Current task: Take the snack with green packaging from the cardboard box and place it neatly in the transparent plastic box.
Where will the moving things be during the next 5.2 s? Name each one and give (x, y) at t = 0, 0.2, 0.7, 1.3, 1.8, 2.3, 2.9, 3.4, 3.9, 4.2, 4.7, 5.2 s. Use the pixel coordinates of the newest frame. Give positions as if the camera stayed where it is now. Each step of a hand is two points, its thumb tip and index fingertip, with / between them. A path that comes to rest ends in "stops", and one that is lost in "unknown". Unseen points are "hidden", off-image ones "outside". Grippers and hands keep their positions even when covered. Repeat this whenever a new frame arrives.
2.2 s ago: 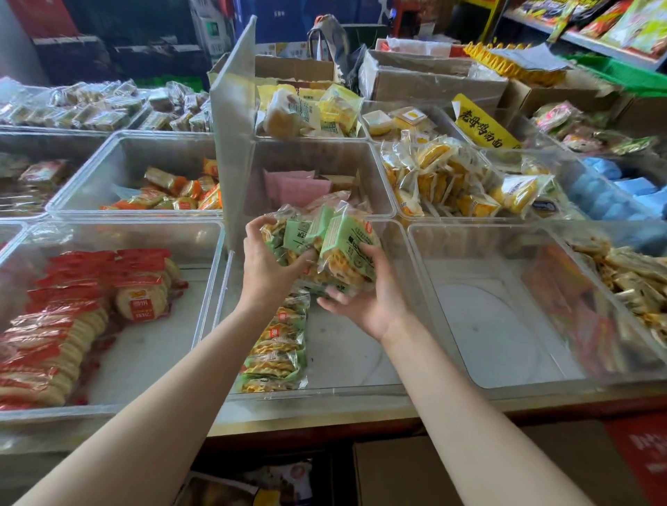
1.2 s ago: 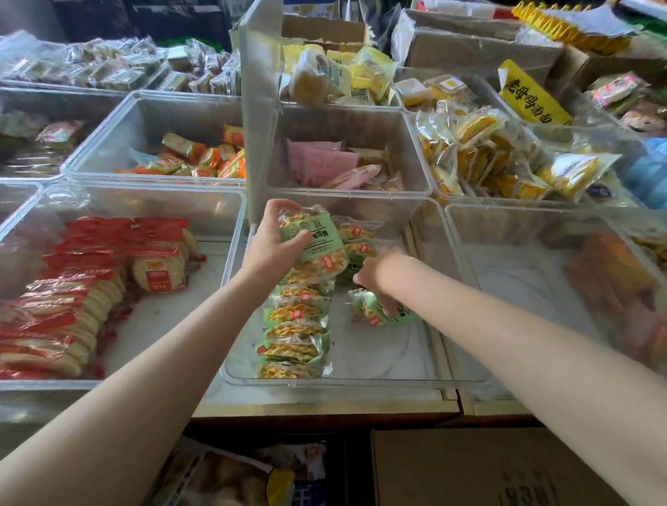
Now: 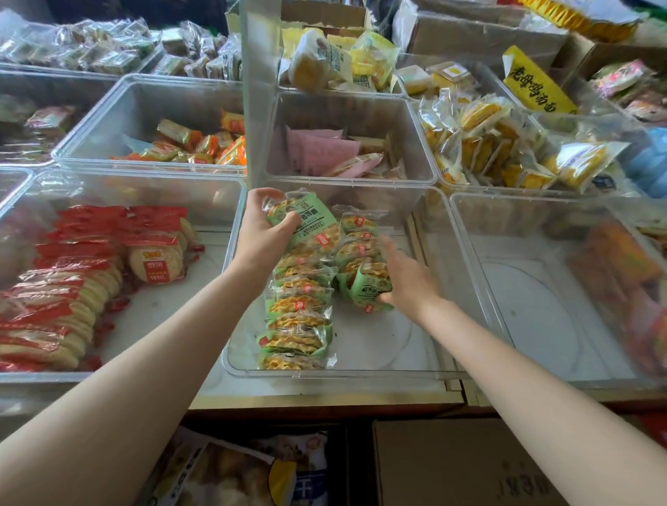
bunch of green snack packets: (368, 282) (373, 295) (351, 287) (355, 275) (357, 266) (357, 266) hidden hidden hidden hidden hidden hidden
green snack packet: (305, 220) (307, 218) (318, 224) (373, 284) (359, 313) stops
left hand: (294, 209)/(282, 193) (295, 207)/(283, 192) (309, 225)/(296, 191) (374, 272)/(379, 245) (347, 291)/(341, 239) (347, 276)/(335, 235) outside outside outside outside outside outside
right hand: (377, 294)/(381, 236) (381, 308)/(387, 262) (358, 295)/(374, 232) (381, 278)/(391, 257) (358, 305)/(396, 243) (359, 237)/(380, 240) outside outside outside outside outside outside

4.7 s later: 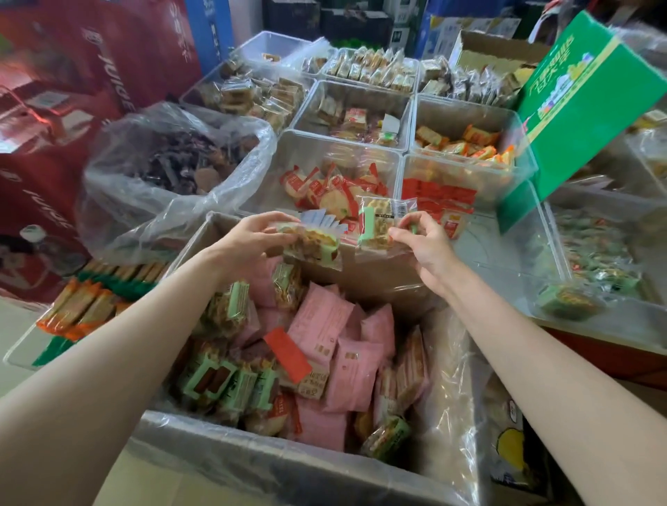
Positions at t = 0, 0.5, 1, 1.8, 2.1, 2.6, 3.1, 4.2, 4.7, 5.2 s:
small stack of green snack packets: (381, 224) (352, 230) (350, 234) (330, 238) (321, 211) (354, 267) (510, 197) (654, 298) (606, 297) (622, 297)
green snack packet: (288, 284) (288, 284) (288, 284) (288, 284) (288, 284) (298, 266) (462, 226) (630, 281) hidden hidden
left hand: (300, 237)/(304, 227) (311, 247)/(311, 246) (329, 221)/(332, 230) (305, 206)/(317, 219) (308, 205)/(297, 193) (288, 281)/(282, 259) (415, 245)/(436, 226) (591, 291)/(572, 293) (623, 274)/(605, 263) (593, 288)/(588, 288)
right hand: (387, 232)/(400, 226) (368, 239)/(374, 211) (354, 247)/(370, 212) (334, 233)/(342, 229) (321, 213)/(333, 209) (353, 273)/(361, 251) (538, 197)/(466, 209) (666, 310)/(633, 287) (637, 298)/(589, 267) (626, 281)/(625, 278)

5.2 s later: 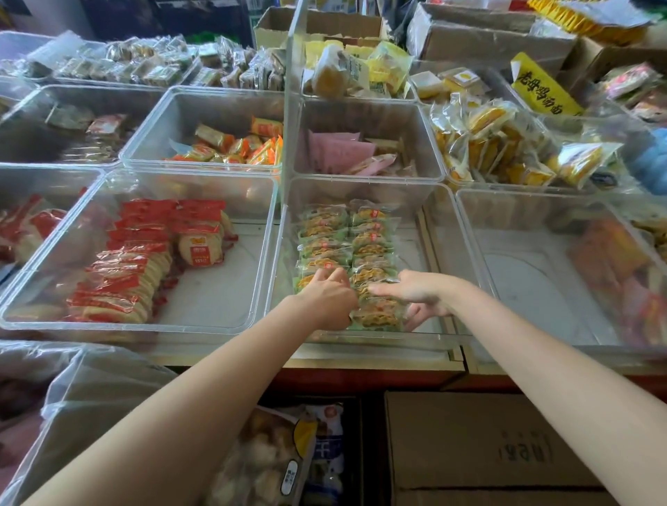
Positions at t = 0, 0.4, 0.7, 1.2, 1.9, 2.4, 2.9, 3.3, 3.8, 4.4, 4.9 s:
handful of green snack packets: hidden hidden hidden outside outside outside (45, 296) (400, 277) (457, 243) (373, 230) (420, 212)
left hand: (343, 308)/(349, 305) (357, 323)/(368, 289) (337, 304)/(346, 277) outside outside outside (14, 246)/(14, 246) (353, 252)/(341, 234) (344, 249)/(339, 252) (357, 232)/(355, 229) (401, 265)/(384, 209)
right hand: (365, 295)/(394, 281) (351, 311)/(393, 276) (351, 262)/(374, 247) outside outside outside (130, 245)/(139, 239) (444, 245)/(388, 242) (479, 245)/(424, 231) (482, 191)/(462, 193) (439, 199)/(390, 207)

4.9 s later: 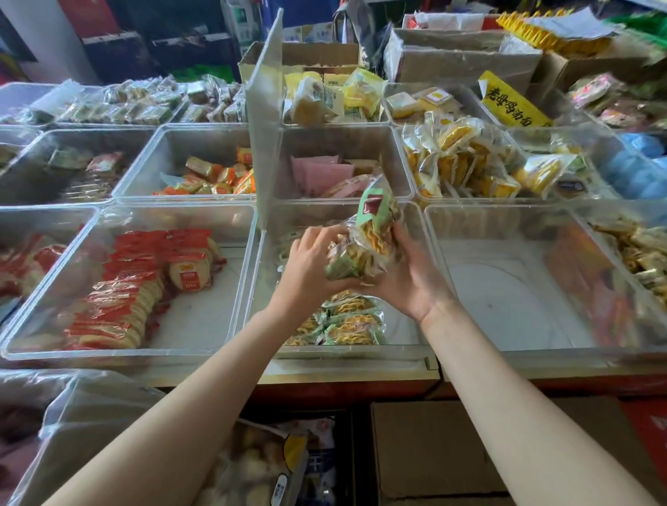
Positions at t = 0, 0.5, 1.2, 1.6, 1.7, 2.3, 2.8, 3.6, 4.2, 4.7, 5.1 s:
handful of green snack packets: (365, 238) (379, 244) (408, 213) (358, 211) (353, 210) (370, 207) (370, 198) (374, 231) (376, 250) (379, 250) hidden
left hand: (362, 284)/(345, 233) (298, 233)/(303, 232) (339, 244)/(335, 233) (342, 222)/(323, 215) (342, 218)/(320, 210) (329, 215)/(340, 211) (383, 203)/(364, 181) (371, 264)/(349, 230) (370, 267)/(359, 227) (372, 267)/(355, 229) (337, 251)/(337, 243)
right hand: (389, 223)/(352, 230) (405, 233)/(379, 238) (432, 202)/(409, 206) (379, 215)/(380, 216) (375, 215)/(369, 224) (397, 208)/(399, 205) (379, 207)/(390, 137) (390, 230)/(383, 199) (387, 257)/(373, 220) (398, 238)/(384, 224) (361, 235)/(353, 223)

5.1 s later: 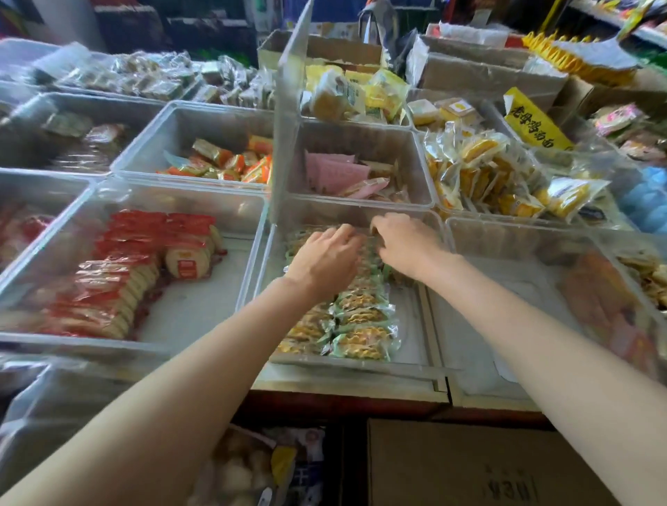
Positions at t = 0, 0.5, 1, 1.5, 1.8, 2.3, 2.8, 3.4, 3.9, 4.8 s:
bunch of green snack packets: hidden hidden outside outside outside (130, 305) (392, 268) (404, 252) (397, 242) (446, 260)
stack of green snack packets: hidden hidden outside outside outside (84, 351) (321, 286) (342, 312) (351, 301) (415, 300)
left hand: (357, 255)/(356, 246) outside outside outside outside (87, 294)/(125, 299) (330, 281)/(311, 265) (344, 314)/(348, 272) (353, 312)/(361, 253) (412, 306)/(425, 265)
right hand: (384, 240)/(375, 226) outside outside outside outside (77, 307)/(129, 251) (360, 272)/(346, 258) (411, 246)/(423, 233) (431, 225)/(414, 246) (441, 260)/(435, 241)

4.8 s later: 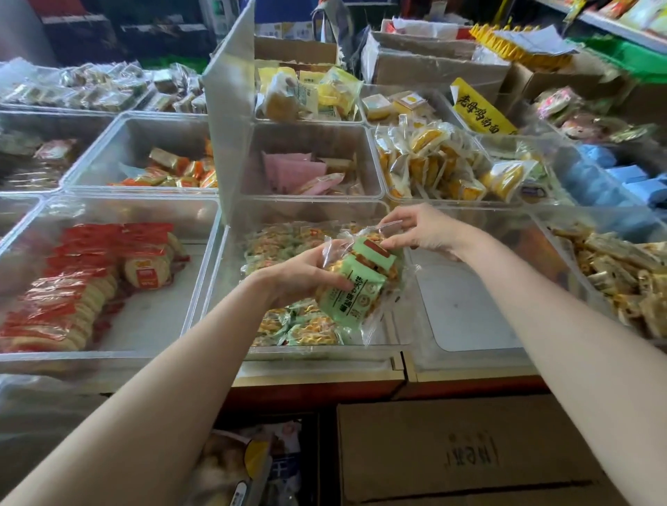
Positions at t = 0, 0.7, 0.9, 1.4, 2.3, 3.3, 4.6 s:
bunch of green snack packets: (384, 245) (361, 278) (361, 293) (347, 262) hidden (351, 262) (351, 262)
stack of green snack packets: (356, 285) (297, 275) (303, 279) (311, 282) (341, 264) (362, 295) (355, 308)
left hand: (352, 290)/(364, 252) (301, 271)/(298, 259) (304, 278)/(301, 262) (316, 276)/(303, 244) (349, 260)/(343, 216) (335, 313)/(329, 284) (328, 306)/(325, 268)
right hand: (379, 246)/(374, 229) (357, 256)/(353, 235) (343, 301)/(345, 251) (353, 276)/(342, 251) (370, 237)/(355, 202) (356, 299)/(365, 262) (366, 290)/(356, 248)

